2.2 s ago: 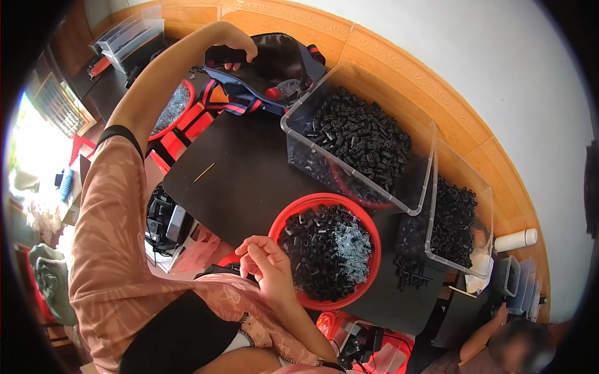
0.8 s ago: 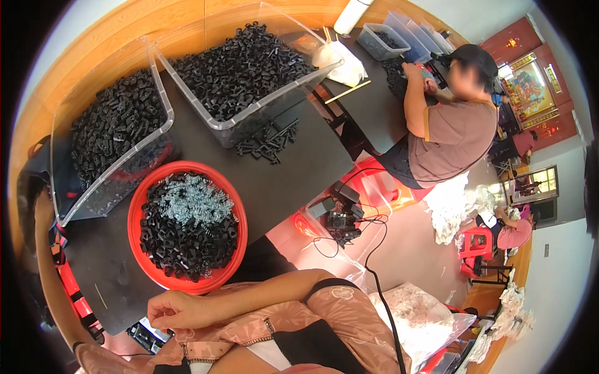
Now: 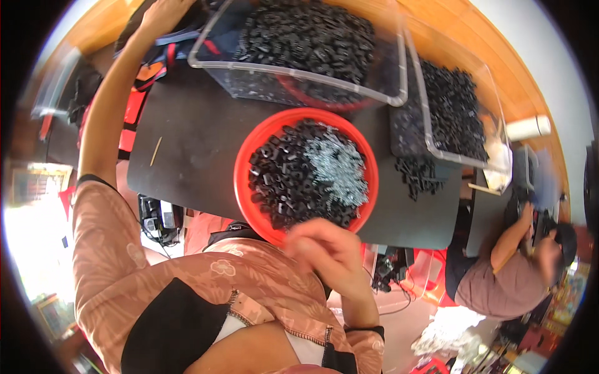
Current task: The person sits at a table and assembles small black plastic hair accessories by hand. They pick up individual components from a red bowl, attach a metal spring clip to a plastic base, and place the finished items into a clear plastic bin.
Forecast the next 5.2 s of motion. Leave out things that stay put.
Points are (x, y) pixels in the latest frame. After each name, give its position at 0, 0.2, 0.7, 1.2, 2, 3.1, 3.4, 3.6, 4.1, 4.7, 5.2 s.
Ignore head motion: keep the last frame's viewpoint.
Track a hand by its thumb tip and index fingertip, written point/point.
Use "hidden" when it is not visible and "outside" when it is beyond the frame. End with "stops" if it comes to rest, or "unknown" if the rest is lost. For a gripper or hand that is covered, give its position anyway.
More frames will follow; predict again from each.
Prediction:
navy bag with red-striped handles: (173, 33) (182, 32) (198, 14) (193, 18) (176, 43) stops
wooden toothpick: (155, 151) (155, 151) (155, 151) (155, 151) (155, 151) (155, 151) (155, 151) (155, 151) (166, 142) (313, 151) (375, 153)
left hand: (187, 6)/outside (175, 41)/(177, 25) outside outside (331, 154)/(334, 143) (334, 153)/(338, 142) (330, 150)/(335, 141) (324, 154)/(328, 144) (166, 146)/(158, 145) (285, 151)/(289, 139) (345, 149)/(351, 146)
right hand: (298, 244)/(287, 239) (364, 237)/(358, 234) (401, 210)/(392, 206) (489, 175)/(479, 167) (349, 150)/(347, 145) (344, 147)/(345, 144) (341, 146)/(341, 144) (352, 151)/(348, 150) (346, 153)/(347, 145) (301, 167)/(313, 162) (375, 127)/(367, 152)

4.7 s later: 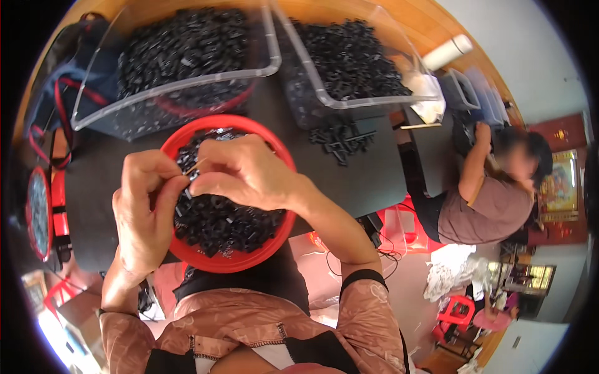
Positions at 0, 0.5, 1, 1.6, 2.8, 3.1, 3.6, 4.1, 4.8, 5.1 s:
wooden toothpick: (192, 169) (238, 141) (228, 333) (231, 347) (209, 342) (205, 359) hidden hidden hidden hidden
left hand: (172, 181)/(166, 169) (216, 152)/(219, 146) (208, 312)/(239, 303) (223, 327)/(235, 328) (193, 313)/(203, 322) (178, 320)/(196, 340) (176, 370)/outside outside outside outside
right hand: (194, 190)/(207, 179) (255, 111)/(260, 141) (266, 104)/(266, 131) (264, 105)/(268, 129) (258, 110)/(266, 130) (251, 110)/(259, 131) (252, 112)/(262, 132) (250, 111)/(261, 131) (248, 113)/(255, 130) (266, 111)/(272, 127)

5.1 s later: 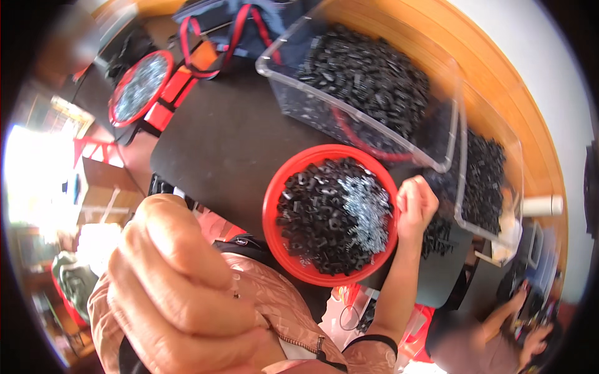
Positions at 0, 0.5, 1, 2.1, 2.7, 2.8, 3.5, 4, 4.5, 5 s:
wooden toothpick: hidden (205, 140) hidden (212, 66) (205, 81) stops
left hand: (233, 366)/(241, 349) (199, 144)/(211, 129) (157, 100)/(158, 104) (211, 69)/(207, 67) (206, 107)/(206, 109) (245, 181)/(232, 185) (271, 195)/(254, 196) (291, 224)/(275, 204) (283, 174)/(282, 165) (324, 177)/(326, 168)
right hand: (408, 181)/(404, 196) (419, 187)/(412, 202) (420, 186)/(413, 203) (416, 183)/(409, 198) (418, 181)/(412, 199) (422, 181)/(417, 200) (423, 183)/(419, 196) (420, 176)/(418, 190) (371, 171)/(373, 180) (346, 186)/(348, 175)

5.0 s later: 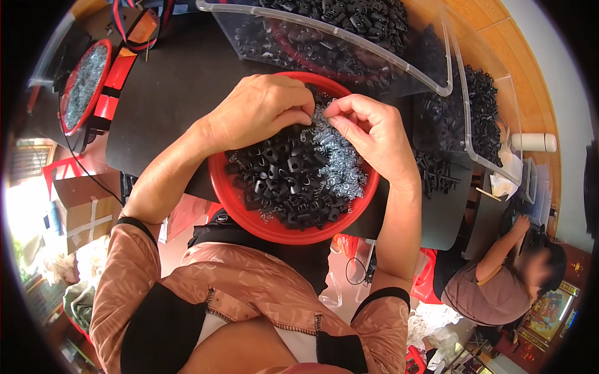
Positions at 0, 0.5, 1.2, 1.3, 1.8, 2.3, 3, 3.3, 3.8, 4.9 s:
left hand: (301, 120)/(302, 110) (314, 120)/(318, 111) (316, 113)/(315, 104) (315, 113)/(310, 107) (320, 114)/(308, 110) (314, 116)/(302, 107) (312, 116)/(309, 104) (300, 125)/(300, 111) (297, 120)/(296, 109) (312, 114)/(310, 106)
right hand: (329, 127)/(330, 114) (326, 120)/(332, 119) (326, 117)/(333, 109) (327, 117)/(334, 106) (330, 115)/(337, 105) (338, 135)/(344, 120) (337, 117)/(340, 112) (327, 137)/(335, 125) (322, 132)/(332, 121) (328, 123)/(331, 115)

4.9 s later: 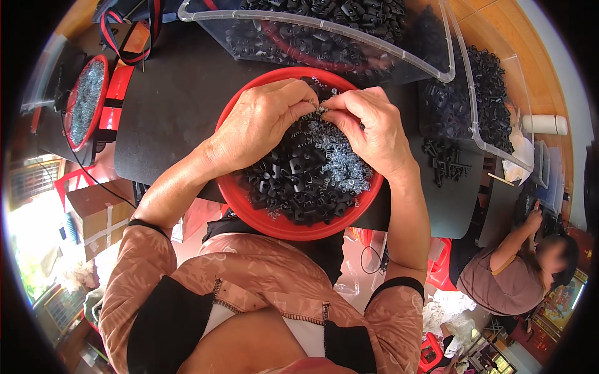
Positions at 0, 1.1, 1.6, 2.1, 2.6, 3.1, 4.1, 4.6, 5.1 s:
small tangle of metal springs: (320, 110) (319, 109) (308, 100) hidden hidden hidden hidden hidden hidden
small tangle of metal springs: hidden hidden hidden hidden (327, 135) (329, 126) (323, 109) stops
left hand: (311, 109)/(308, 101) (313, 112)/(308, 111) (310, 104)/(312, 104) (312, 105)/(326, 87) (318, 147)/(326, 120) (314, 128)/(319, 116) (310, 109)/(321, 87) (309, 105)/(320, 85) (307, 92)/(317, 83)
right hand: (328, 116)/(331, 108) (325, 113)/(333, 109) (326, 112)/(331, 100) (347, 128)/(353, 112) (346, 144)/(346, 131) (330, 139)/(337, 122) (334, 115)/(336, 100) (325, 115)/(332, 113) (326, 120)/(331, 111)

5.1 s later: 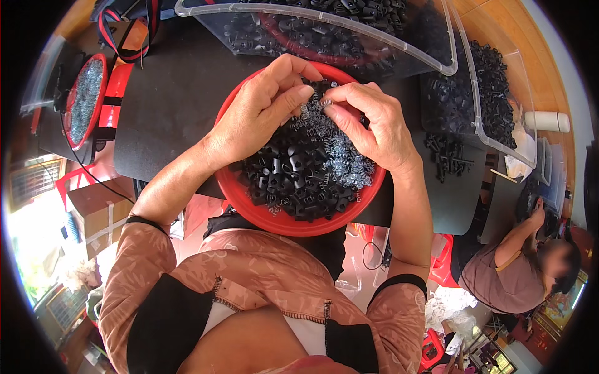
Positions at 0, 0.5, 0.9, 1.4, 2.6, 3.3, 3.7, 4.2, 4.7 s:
small tangle of metal springs: hidden hidden hidden hidden hidden (348, 164) (336, 135) (331, 114) (323, 102)
left hand: (307, 85)/(317, 77) (310, 95)/(320, 76) (309, 100)/(311, 95) (312, 97)/(298, 111) (305, 88)/(292, 89) (320, 110)/(311, 101) (331, 160)/(333, 117) (323, 121)/(329, 104) (315, 110)/(323, 96)
right hand: (326, 113)/(331, 105) (317, 115)/(324, 113) (323, 106)/(330, 100) (324, 109)/(326, 98) (332, 114)/(342, 98) (351, 177)/(357, 151) (342, 151)/(343, 118) (342, 123)/(342, 101) (329, 113)/(335, 100)

